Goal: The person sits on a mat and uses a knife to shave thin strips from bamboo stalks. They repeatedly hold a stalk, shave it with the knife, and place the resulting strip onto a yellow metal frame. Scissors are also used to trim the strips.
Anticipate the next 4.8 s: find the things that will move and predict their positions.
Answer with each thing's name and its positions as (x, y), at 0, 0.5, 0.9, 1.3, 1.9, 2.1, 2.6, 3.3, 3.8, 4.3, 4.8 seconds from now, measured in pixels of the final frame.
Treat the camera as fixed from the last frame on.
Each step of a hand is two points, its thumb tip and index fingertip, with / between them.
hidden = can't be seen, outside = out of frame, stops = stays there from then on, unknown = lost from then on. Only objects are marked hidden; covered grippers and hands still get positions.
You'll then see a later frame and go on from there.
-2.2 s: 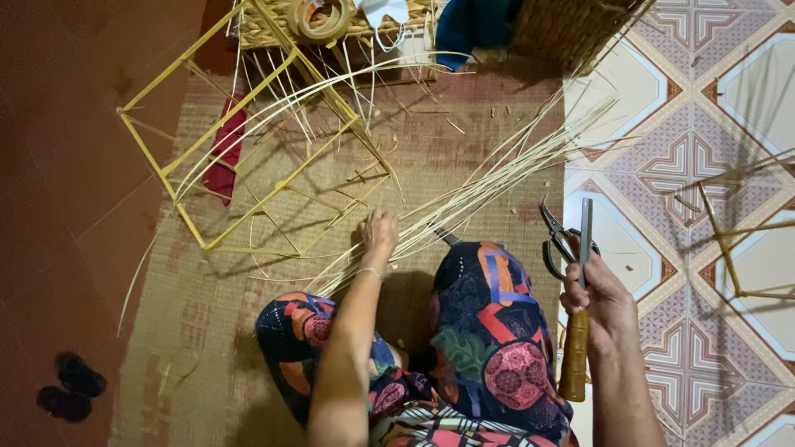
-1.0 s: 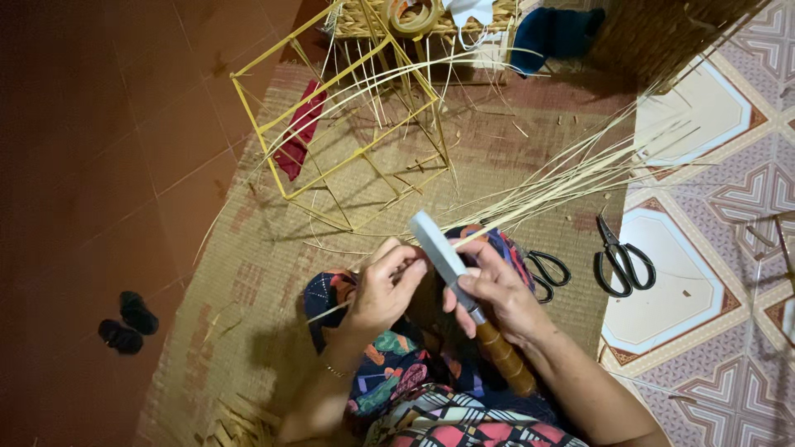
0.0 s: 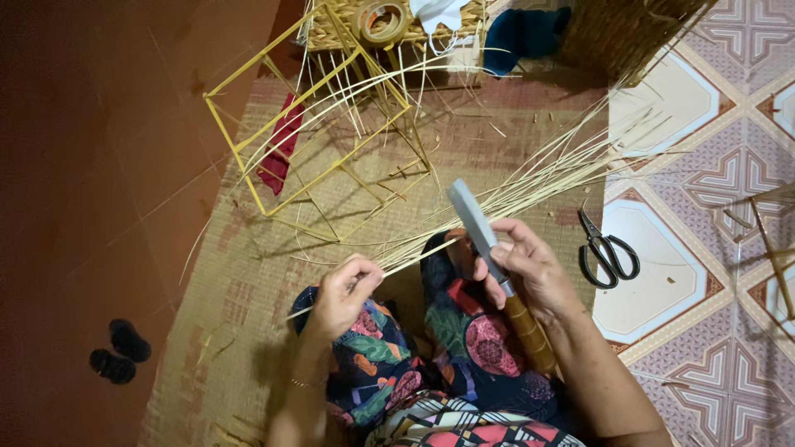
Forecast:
knife with wooden handle: (503, 281) (486, 290) (533, 272) (576, 258) (651, 241) (601, 259) (503, 292) (487, 311) (521, 284) (494, 297) (549, 255)
thin pale bamboo strip: (457, 240) (452, 245) (450, 246) (420, 252) (370, 240) (365, 252) (459, 256) (471, 256) (446, 253) (437, 259) (369, 270)
left hand: (378, 277)/(379, 276) (400, 285)/(399, 269) (373, 283)/(373, 280) (338, 285)/(338, 281) (315, 280)/(317, 275) (354, 256)/(358, 252) (445, 262)/(446, 261) (441, 270)/(442, 263) (399, 272)/(399, 272) (414, 270)/(415, 271) (334, 289)/(337, 288)
right hand: (494, 249)/(483, 228) (482, 257)/(472, 236) (530, 242)/(526, 219) (582, 229)/(580, 205) (656, 206)/(659, 189) (617, 243)/(604, 211) (501, 267)/(488, 244) (478, 283)/(464, 263) (515, 252)/(507, 230) (484, 264)/(474, 247) (548, 226)/(542, 202)

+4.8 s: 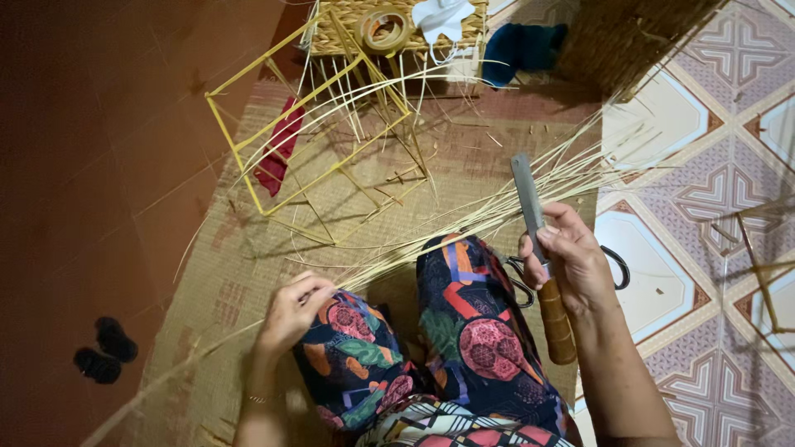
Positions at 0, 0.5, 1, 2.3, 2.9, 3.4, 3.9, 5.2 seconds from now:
knife with wooden handle: (544, 261) (566, 252) (628, 242) (457, 306) (478, 293) (487, 301) (478, 309) (483, 299)
thin pale bamboo strip: (366, 272) (354, 273) (292, 244) (408, 256) (493, 244) (477, 226) (473, 252) (470, 250)
left hand: (329, 291)/(332, 290) (287, 300)/(290, 300) (256, 296)/(260, 289) (381, 273)/(384, 265) (409, 308)/(417, 302) (415, 279)/(416, 274) (418, 290)/(417, 287) (401, 297)/(400, 298)
right hand: (544, 232)/(538, 209) (571, 222)/(568, 199) (639, 212)/(640, 195) (449, 282)/(427, 251) (475, 268)/(457, 245) (481, 280)/(458, 242) (469, 284)/(459, 273) (475, 270)/(468, 256)

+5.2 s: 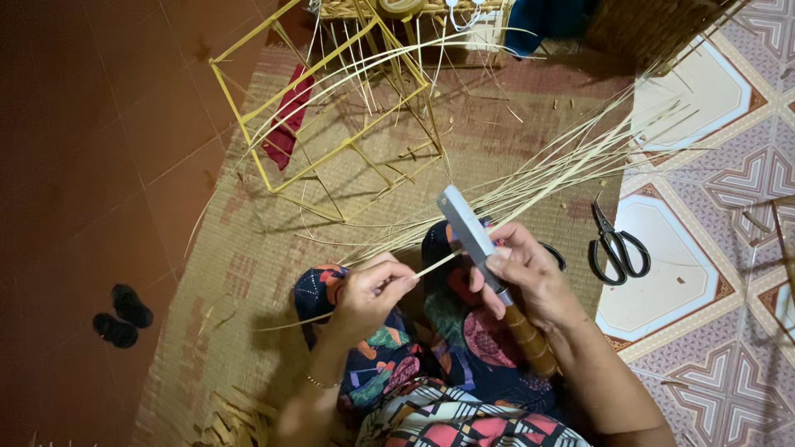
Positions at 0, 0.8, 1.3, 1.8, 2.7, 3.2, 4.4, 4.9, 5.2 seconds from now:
knife with wooden handle: (498, 286) (526, 263) (495, 275) (549, 258) (624, 285) (642, 303) (649, 301) (544, 298) (496, 293)
thin pale bamboo strip: (487, 233) (474, 236) (483, 230) (445, 244) (345, 119) (356, 77) (324, 93) stops
thin pale bamboo strip: hidden hidden hidden hidden hidden hidden (480, 171) (479, 211) (482, 231)
left hand: (412, 279)/(411, 280) (338, 304)/(337, 303) (368, 295)/(369, 287) (325, 293)/(329, 290) (352, 122)/(360, 118) (392, 62)/(396, 55) (414, 206)/(415, 204) (418, 223)/(418, 219) (399, 253)/(402, 242)
right hand: (492, 256)/(484, 240) (524, 238)/(521, 219) (495, 246)/(491, 233) (552, 229)/(553, 213) (635, 256)/(622, 235) (657, 270)/(648, 245) (666, 277)/(661, 251) (543, 268)/(523, 231) (489, 260)/(470, 237)

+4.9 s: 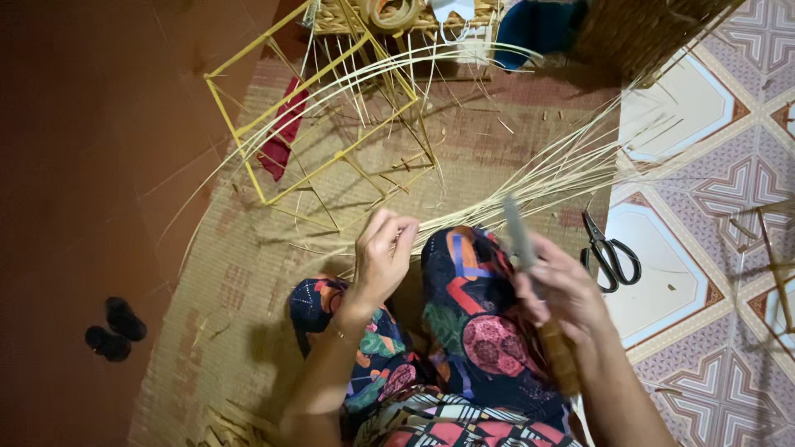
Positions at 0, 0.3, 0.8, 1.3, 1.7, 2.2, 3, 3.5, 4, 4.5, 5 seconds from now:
knife with wooden handle: (538, 298) (490, 294) (507, 294) (501, 292) (481, 309) (530, 297) (640, 289) (695, 309) (715, 322) (574, 272) (462, 296)
thin pale bamboo strip: (472, 212) (475, 233) (459, 245) (468, 239) (470, 243) (505, 240) (463, 263) (471, 243) (479, 253) (507, 272) (398, 274)
fine bamboo shaving: hidden hidden hidden hidden hidden (420, 245) (350, 189) (348, 194) (337, 206) (388, 207) hidden
left hand: (412, 226)/(412, 221) (393, 256)/(396, 244) (392, 269)/(392, 265) (377, 281)/(379, 277) (420, 268)/(422, 265) (355, 224)/(360, 223) (266, 244)/(268, 240) (249, 239)/(248, 235) (236, 247)/(236, 241) (259, 251)/(247, 224) (337, 323)/(351, 311)
right hand: (536, 268)/(516, 232) (482, 262)/(464, 238) (503, 265)/(482, 226) (493, 263)/(474, 228) (473, 282)/(449, 243) (525, 272)/(500, 235) (659, 281)/(638, 239) (714, 284)/(688, 259) (721, 286)/(696, 251) (581, 259)/(563, 222) (457, 274)/(428, 235)

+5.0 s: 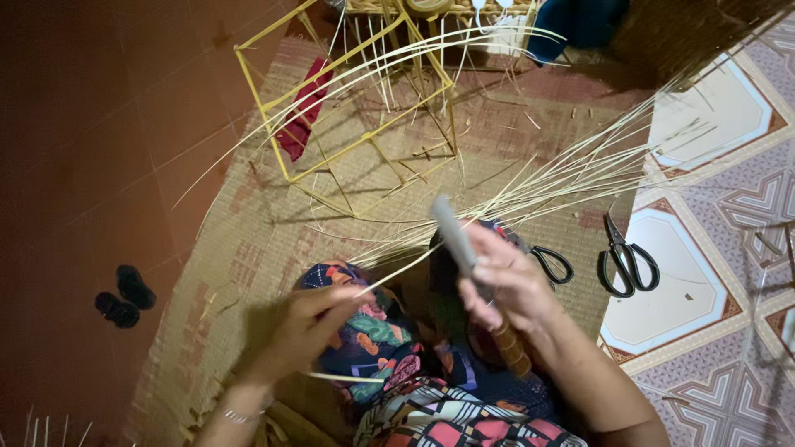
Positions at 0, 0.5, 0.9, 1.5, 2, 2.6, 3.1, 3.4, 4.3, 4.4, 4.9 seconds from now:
knife with wooden handle: (481, 288) (523, 249) (487, 278) (524, 270) (525, 256) (683, 242) (569, 289) (534, 283) (551, 267) (556, 265) (616, 252)
thin pale bamboo strip: (416, 262) (325, 294) (474, 206) (449, 199) (468, 222) (442, 214) (468, 242) (480, 252) (485, 252) (485, 252) (478, 251)
left hand: (351, 307)/(365, 296) (227, 354)/(231, 340) (406, 314)/(402, 267) (409, 230)/(414, 226) (419, 253)/(423, 250) (376, 258)/(381, 253) (432, 259)/(431, 255) (441, 269)/(442, 263) (434, 273)/(436, 268) (430, 274)/(432, 270) (403, 272)/(403, 271)
right hand: (478, 265)/(449, 225) (526, 225)/(509, 178) (485, 251)/(457, 219) (516, 250)/(517, 198) (522, 236)/(517, 189) (690, 211)/(703, 186) (572, 263)/(559, 219) (529, 258)/(519, 227) (550, 247)/(542, 217) (554, 245)/(548, 214) (620, 225)/(616, 195)

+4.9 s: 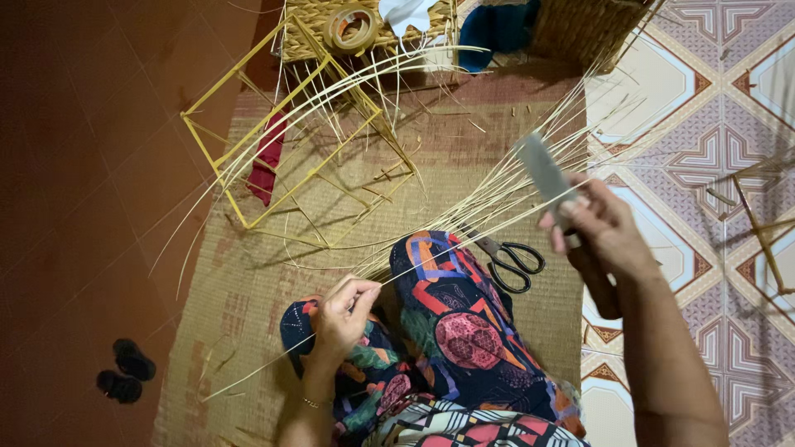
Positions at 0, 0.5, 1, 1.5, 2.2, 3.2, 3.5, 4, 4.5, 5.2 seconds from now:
knife with wooden handle: (571, 230) (544, 267) (594, 238) (478, 302) (522, 262) (623, 223) (703, 194) (587, 253) (504, 291) (440, 292)
thin pale bamboo strip: (441, 255) (438, 246) (457, 240) (453, 254) (450, 249) (438, 244) (363, 240) (355, 157) outside (383, 254)
left hand: (375, 289)/(375, 287) (400, 275)/(404, 274) (385, 286)/(392, 283) (422, 279)/(426, 278) (369, 299)/(372, 297) (297, 306)/(302, 304) (278, 306)/(283, 301) (289, 254)/(290, 246) outside (379, 264)/(384, 262)
right hand: (568, 203)/(560, 176) (544, 245)/(523, 213) (594, 215)/(586, 183) (466, 277)/(449, 251) (517, 240)/(497, 215) (629, 196)/(613, 166) (721, 163)/(712, 136) (592, 229)/(570, 193) (504, 273)/(475, 240) (430, 267)/(412, 239)

